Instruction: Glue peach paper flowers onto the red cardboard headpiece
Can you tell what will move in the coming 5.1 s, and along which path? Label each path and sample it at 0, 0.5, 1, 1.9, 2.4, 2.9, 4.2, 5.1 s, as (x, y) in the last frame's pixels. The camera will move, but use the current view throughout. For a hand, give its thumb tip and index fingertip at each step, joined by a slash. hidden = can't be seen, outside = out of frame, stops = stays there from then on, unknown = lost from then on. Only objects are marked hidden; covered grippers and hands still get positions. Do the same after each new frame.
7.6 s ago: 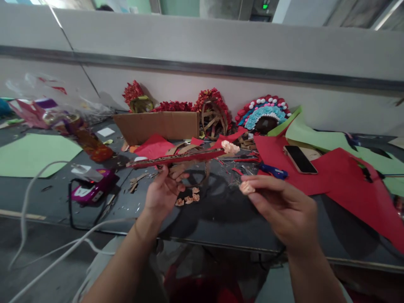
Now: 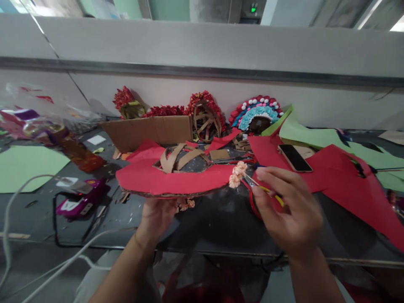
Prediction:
red cardboard headpiece: (179, 175) (187, 172) (202, 179) (240, 166) (243, 166) (238, 169) (230, 162) (228, 163)
peach paper flower: (234, 181) (198, 166) (207, 177) (273, 116) (273, 116) (259, 118) (245, 112) (248, 116)
left hand: (166, 183)/(170, 187) (162, 179)/(172, 178) (174, 183)/(184, 183) (175, 177)/(181, 177) (191, 186)/(192, 179) (194, 186)/(193, 182) stops
right hand: (259, 189)/(256, 173) (244, 178)/(243, 169) (228, 185)/(224, 175) (283, 163)/(277, 163) (283, 162)/(278, 163) (279, 170)/(275, 165) (305, 167)/(302, 166) (294, 170)/(292, 167)

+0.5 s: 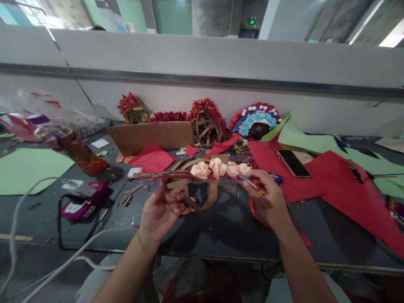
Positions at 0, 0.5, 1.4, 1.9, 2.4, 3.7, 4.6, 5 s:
red cardboard headpiece: (189, 176) (204, 182) (241, 170) (243, 171) (239, 173) (231, 166) stops
peach paper flower: (201, 170) (210, 181) (272, 123) (272, 124) (259, 126) (245, 119) (248, 123) (252, 124)
left hand: (165, 183)/(175, 182) (177, 186)/(187, 186) (178, 181)/(184, 181) (194, 189)/(194, 182) (196, 190)/(195, 185) stops
right hand: (245, 182)/(244, 174) (230, 189)/(225, 179) (282, 168)/(277, 168) (282, 168)/(277, 168) (278, 175)/(274, 170) (302, 173)/(300, 171) (292, 175)/(290, 172) (289, 175)/(284, 177)

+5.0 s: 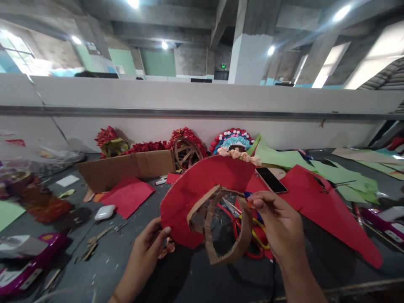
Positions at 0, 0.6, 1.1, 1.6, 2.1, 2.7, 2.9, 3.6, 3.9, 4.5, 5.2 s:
right hand: (255, 200)/(252, 203) (261, 196)/(255, 206) (250, 202)/(251, 202) (252, 201)/(252, 202) (253, 203)/(254, 201) (258, 201)/(256, 200) (257, 202)/(257, 202) (262, 198)/(262, 200) (281, 192)/(273, 200) (269, 196)/(273, 197) (270, 196)/(268, 197)

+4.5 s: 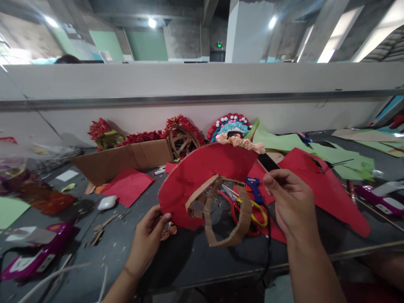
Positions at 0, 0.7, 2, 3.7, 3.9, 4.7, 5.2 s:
red cardboard headpiece: (207, 183) (208, 184) (209, 185) (125, 153) (140, 151) (162, 150) (162, 146)
peach paper flower: (222, 139) (225, 139) (226, 140) (58, 104) (102, 102) (148, 104) hidden
left hand: (170, 213)/(169, 208) (170, 213)/(170, 208) (170, 215)/(170, 210) (156, 211)/(151, 207) (154, 208)/(150, 203) (152, 205)/(150, 202) (151, 204)/(148, 202)
right hand: (263, 177)/(267, 178) (264, 177)/(262, 179) (271, 183)/(268, 183) (253, 183)/(253, 184) (246, 186)/(244, 190) (206, 302)/outside (191, 283)/(177, 296)

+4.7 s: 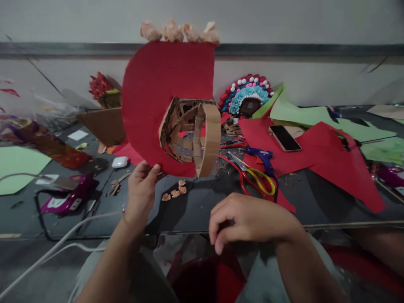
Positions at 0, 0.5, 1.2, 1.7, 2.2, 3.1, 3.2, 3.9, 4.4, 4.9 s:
red cardboard headpiece: (169, 108) (169, 102) (176, 149) (175, 153) (180, 156) (177, 177) stops
blue hot glue gun: (261, 157) (261, 157) (261, 157) (261, 157) (261, 157) (261, 157) (261, 157) (264, 150) (280, 152) (276, 153)
bunch of small peach paper flowers: (175, 191) (175, 191) (175, 191) (164, 197) hidden hidden hidden (220, 193) (222, 190) (222, 190)
left hand: (161, 164)/(158, 162) (160, 164)/(156, 162) (139, 160)/(134, 154) (142, 161)/(141, 155) (144, 160)/(146, 156) (128, 160)/(134, 157) (122, 162)/(126, 156) (220, 213)/(226, 208) (216, 213)/(225, 211) (215, 212)/(226, 207)
right hand: (216, 244)/(218, 250) (202, 230)/(189, 238) (187, 202)/(182, 192) (162, 221)/(163, 198) (155, 214)/(159, 206) (200, 216)/(204, 206) (206, 213)/(208, 204) (267, 161)/(271, 156) (267, 167)/(281, 159) (261, 168)/(273, 164)

